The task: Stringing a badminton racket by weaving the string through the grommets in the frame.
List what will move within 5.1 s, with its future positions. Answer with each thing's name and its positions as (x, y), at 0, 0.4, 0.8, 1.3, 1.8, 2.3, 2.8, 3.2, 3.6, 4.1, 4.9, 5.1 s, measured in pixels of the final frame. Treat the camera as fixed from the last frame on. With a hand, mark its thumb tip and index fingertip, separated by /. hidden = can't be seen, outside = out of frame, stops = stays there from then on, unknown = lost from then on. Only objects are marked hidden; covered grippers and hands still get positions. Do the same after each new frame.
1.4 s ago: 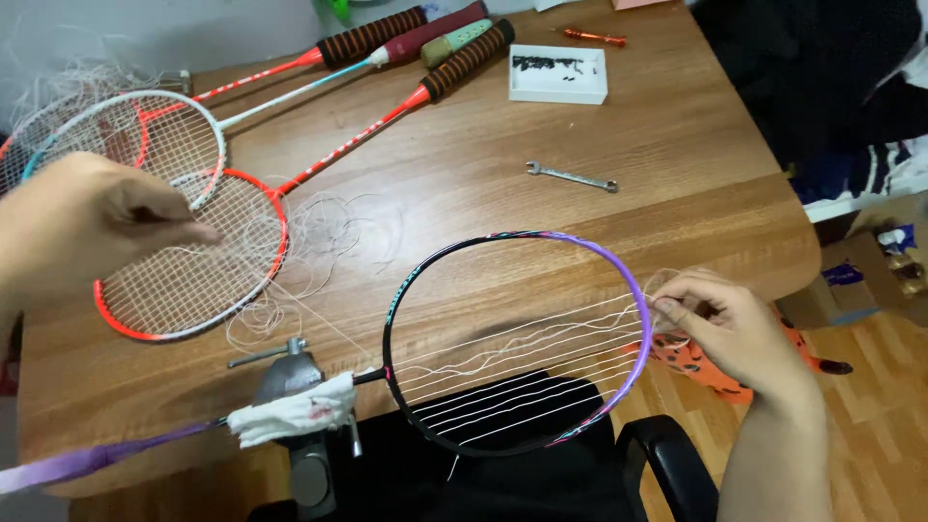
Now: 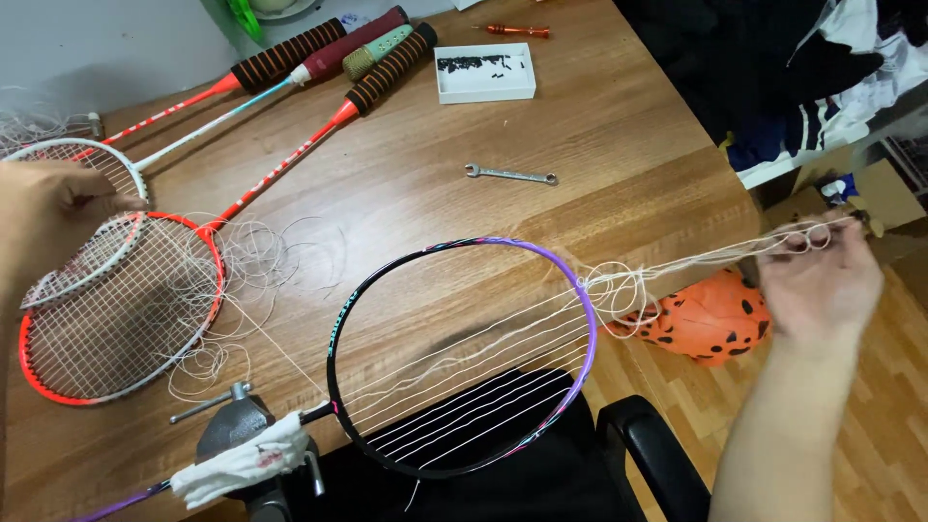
white racket string: (616, 290) (604, 301) (585, 305) (599, 292) (617, 279) (641, 283) (628, 303) (602, 305) (572, 319) (623, 299) (584, 312) (585, 305)
left hand: (145, 202)/(92, 218) (174, 192)/(114, 214) (209, 185)/(180, 185) (289, 267)/(292, 241) (290, 396)/(292, 388) (164, 352)/(115, 384) (165, 245)/(127, 280) (200, 198)/(166, 219) (198, 158)/(177, 163) (78, 183)/(89, 157) (216, 219)/(276, 192) (475, 305)/(485, 269)
right hand: (843, 221)/(833, 229) (924, 247)/(909, 252) (597, 308)/(593, 255) (603, 292)/(603, 247) (631, 272)/(635, 232) (702, 233)/(711, 216) (740, 257)/(753, 224) (735, 268)/(751, 242) (597, 305)/(586, 264) (816, 211)/(821, 224) (683, 266)/(689, 243) (597, 307)/(605, 283)

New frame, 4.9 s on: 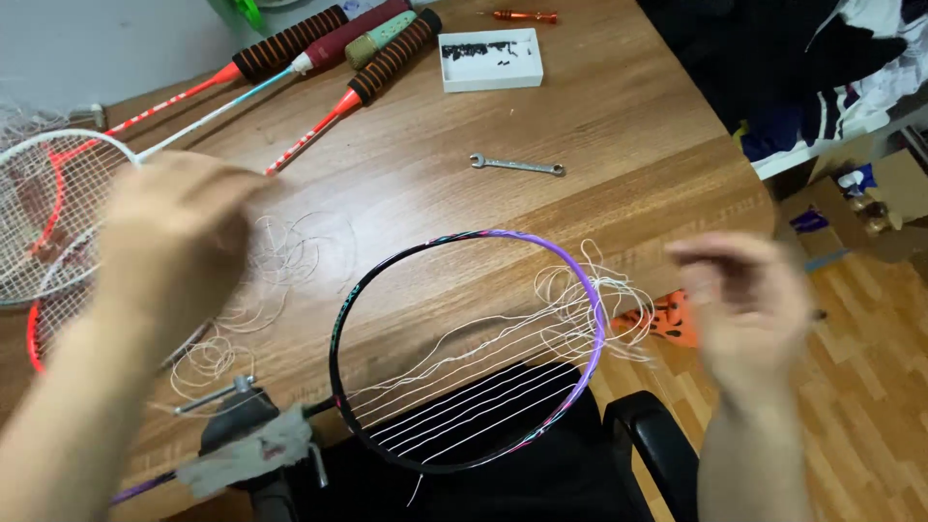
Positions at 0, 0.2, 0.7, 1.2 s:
white racket string: (587, 307) (588, 301) (630, 297) (612, 290)
left hand: (218, 212)/(277, 185) (477, 299)/(486, 264) (615, 292)/(609, 277) (606, 276)/(595, 273)
right hand: (688, 262)/(694, 238) (600, 303)/(608, 278) (639, 279)/(635, 250) (624, 272)/(620, 264)

